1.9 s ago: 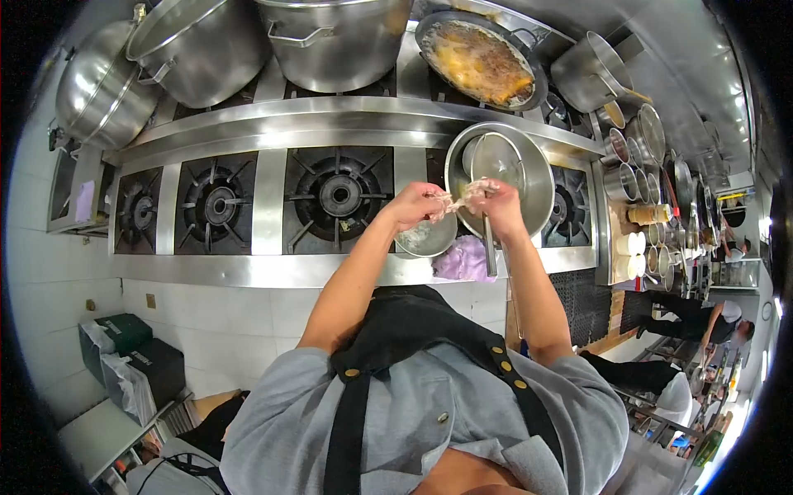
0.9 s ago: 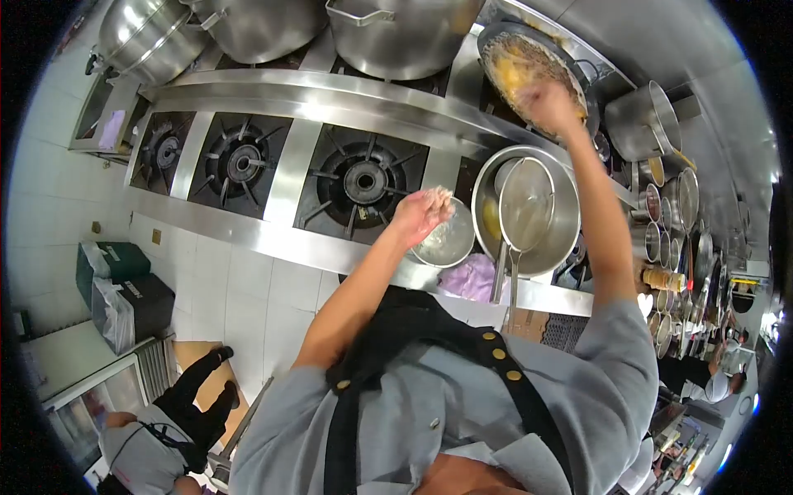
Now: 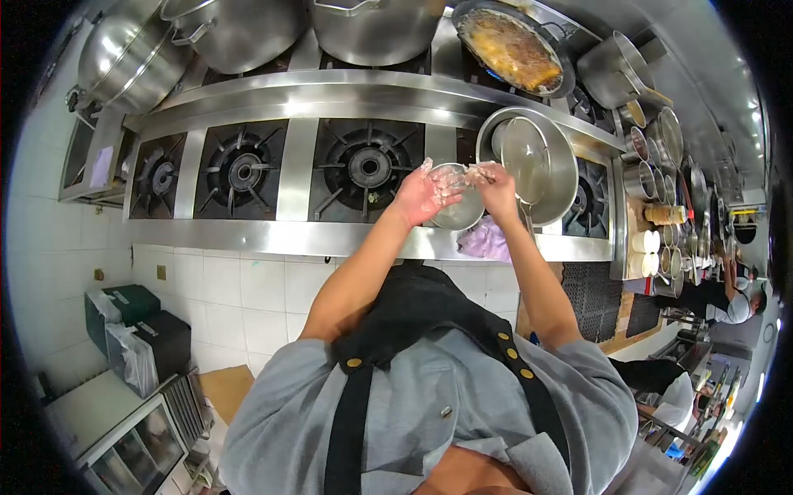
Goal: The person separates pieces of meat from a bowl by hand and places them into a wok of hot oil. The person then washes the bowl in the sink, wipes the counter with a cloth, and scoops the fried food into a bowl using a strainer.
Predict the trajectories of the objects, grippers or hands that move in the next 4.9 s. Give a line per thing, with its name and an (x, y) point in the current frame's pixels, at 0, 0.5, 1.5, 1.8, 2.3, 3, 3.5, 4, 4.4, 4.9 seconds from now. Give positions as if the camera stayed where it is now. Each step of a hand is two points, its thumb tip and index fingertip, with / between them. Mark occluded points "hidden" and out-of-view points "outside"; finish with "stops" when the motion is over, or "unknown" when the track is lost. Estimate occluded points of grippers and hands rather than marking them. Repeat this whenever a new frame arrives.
small steel bowl: (452, 199) (450, 196) (506, 117) (482, 118) (307, 314) (157, 364) (87, 290) (64, 166) (89, 112) (80, 125)
left hand: (428, 158)/(455, 167) (424, 196)/(417, 199) (468, 113)/(460, 118) (442, 129)/(438, 135) (308, 347)/(311, 348) (175, 362)/(178, 361) (96, 308)/(97, 309) (66, 176)/(67, 176) (87, 110)/(90, 107) (79, 131)/(81, 131)
right hand: (471, 175)/(469, 168) (451, 193)/(448, 186) (496, 111)/(490, 107) (523, 51)/(520, 50) (525, 21)/(527, 18) (149, 318)/(145, 315) (66, 263)/(65, 260) (53, 197)/(54, 194) (56, 146)/(57, 144) (84, 120)/(85, 121)

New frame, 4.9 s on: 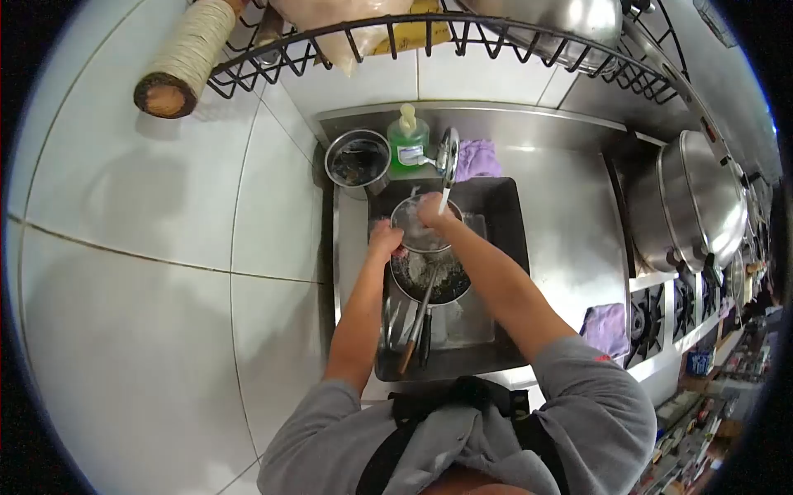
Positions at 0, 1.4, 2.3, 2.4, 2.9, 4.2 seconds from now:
small steel bowl: (425, 223) (432, 240) (451, 244) (455, 238) (439, 239) (439, 243)
left hand: (398, 231)/(398, 230) (438, 252)/(442, 236) (426, 240)/(429, 239) (425, 240)/(429, 236) (416, 240)/(420, 234) (413, 249)/(416, 243)
right hand: (415, 210)/(419, 213) (450, 253)/(450, 257) (448, 233)/(450, 227) (433, 226)/(436, 221) (435, 243)/(432, 235) (427, 267)/(423, 263)

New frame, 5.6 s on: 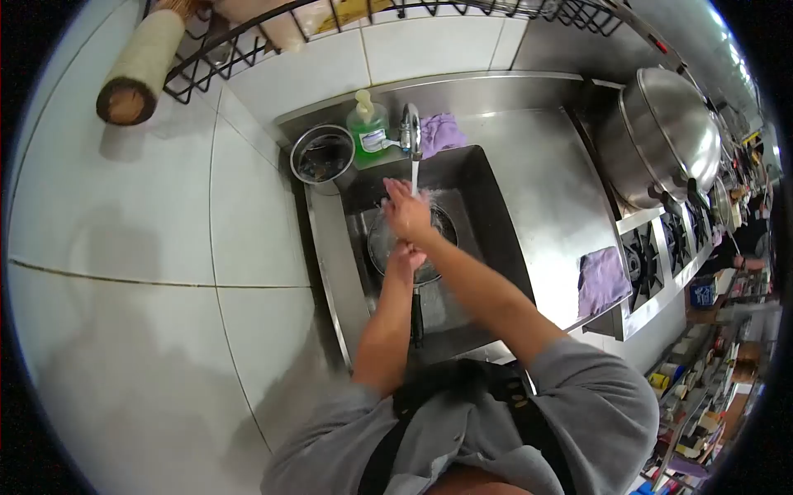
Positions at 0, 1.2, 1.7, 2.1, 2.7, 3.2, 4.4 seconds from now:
small steel bowl: (406, 220) (432, 233) (436, 226) (415, 221) (429, 213) (412, 225) (425, 211)
left hand: (408, 227)/(414, 225) (427, 222)/(431, 208) (408, 231)/(410, 224) (396, 223)/(394, 219) (403, 213)/(405, 211) (389, 232)/(392, 223) (397, 229)/(399, 216)
right hand: (392, 193)/(392, 182) (445, 235)/(449, 231) (420, 215)/(420, 206) (396, 227)/(398, 222) (420, 205)/(419, 196) (409, 227)/(407, 223) (401, 213)/(402, 206)

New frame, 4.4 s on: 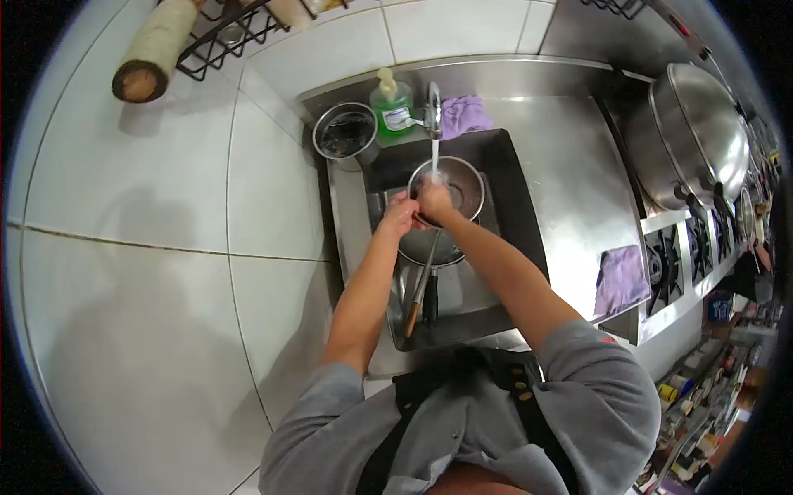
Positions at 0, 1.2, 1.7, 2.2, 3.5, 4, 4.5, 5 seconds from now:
small steel bowl: (446, 192) (433, 202) (425, 176) (455, 207) (438, 208) (443, 196) (442, 186) (437, 201)
left hand: (416, 208)/(420, 196) (406, 208)/(402, 193) (393, 327)/(356, 317) (372, 170)/(377, 164) (423, 201)/(420, 188) (417, 207)/(416, 199) (418, 191)/(420, 182) (417, 183)/(417, 175)
right hand: (422, 192)/(423, 185) (457, 207)/(456, 199) (436, 188)/(442, 181) (473, 224)/(476, 203) (456, 213)/(458, 210) (423, 203)/(424, 196) (457, 252)/(455, 237) (611, 271)/(625, 266)

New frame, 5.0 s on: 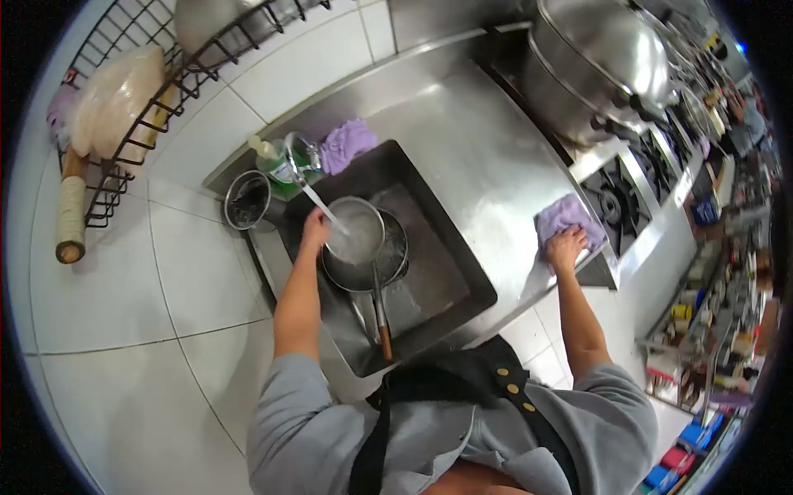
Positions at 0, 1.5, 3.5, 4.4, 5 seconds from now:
small steel bowl: (353, 230) (350, 247) hidden (693, 293) hidden
purple cloth: (569, 225) (528, 207) (504, 165) hidden hidden
left hand: (329, 221)/(327, 214) (325, 264)/(326, 259) (511, 185)/(511, 166) (689, 255)/(688, 250) (705, 229)/(703, 224)
right hand: (550, 233)/(565, 222) (358, 186)/(346, 171) (594, 460)/(595, 457) (697, 307)/(700, 307) unknown

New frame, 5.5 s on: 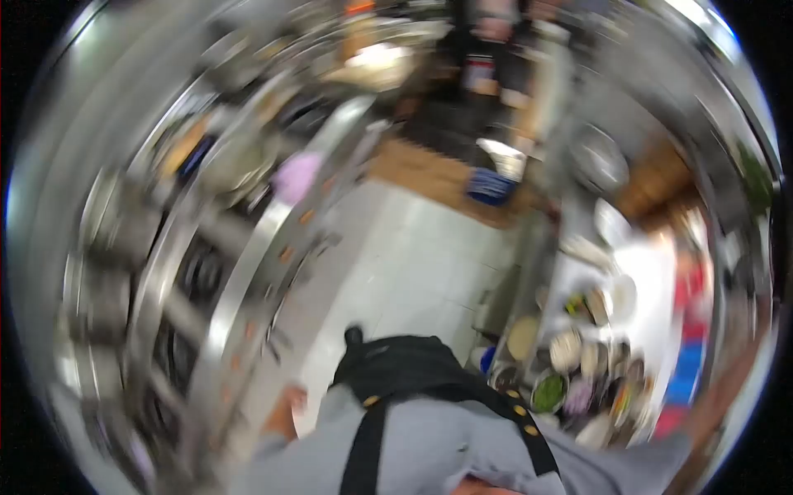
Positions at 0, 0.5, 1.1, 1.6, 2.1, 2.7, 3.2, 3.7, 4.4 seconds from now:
purple cloth: (296, 177) (296, 177) (194, 331) (249, 248) (179, 247) (242, 245) (227, 273) (200, 383) (182, 241)
long-handled mesh strainer: (235, 161) (235, 161) (235, 161) (235, 161) (219, 149) (168, 145) (157, 136) (172, 128) (179, 122)
left hand: (309, 397)/(306, 395) (316, 204)/(312, 193) (199, 320)/(194, 326) (246, 238)/(241, 236) (185, 240)/(183, 241) (254, 249)/(247, 240) (245, 272)/(233, 268) (205, 360)/(203, 366) (186, 235)/(184, 232)
right hand: (756, 309)/(759, 310) (619, 195)/(617, 182) (397, 203)/(399, 200) (331, 188)/(339, 191) (242, 164)/(245, 165) (207, 110)/(202, 110) (198, 95)/(190, 97) (208, 111)/(202, 112) (200, 126)/(200, 122)

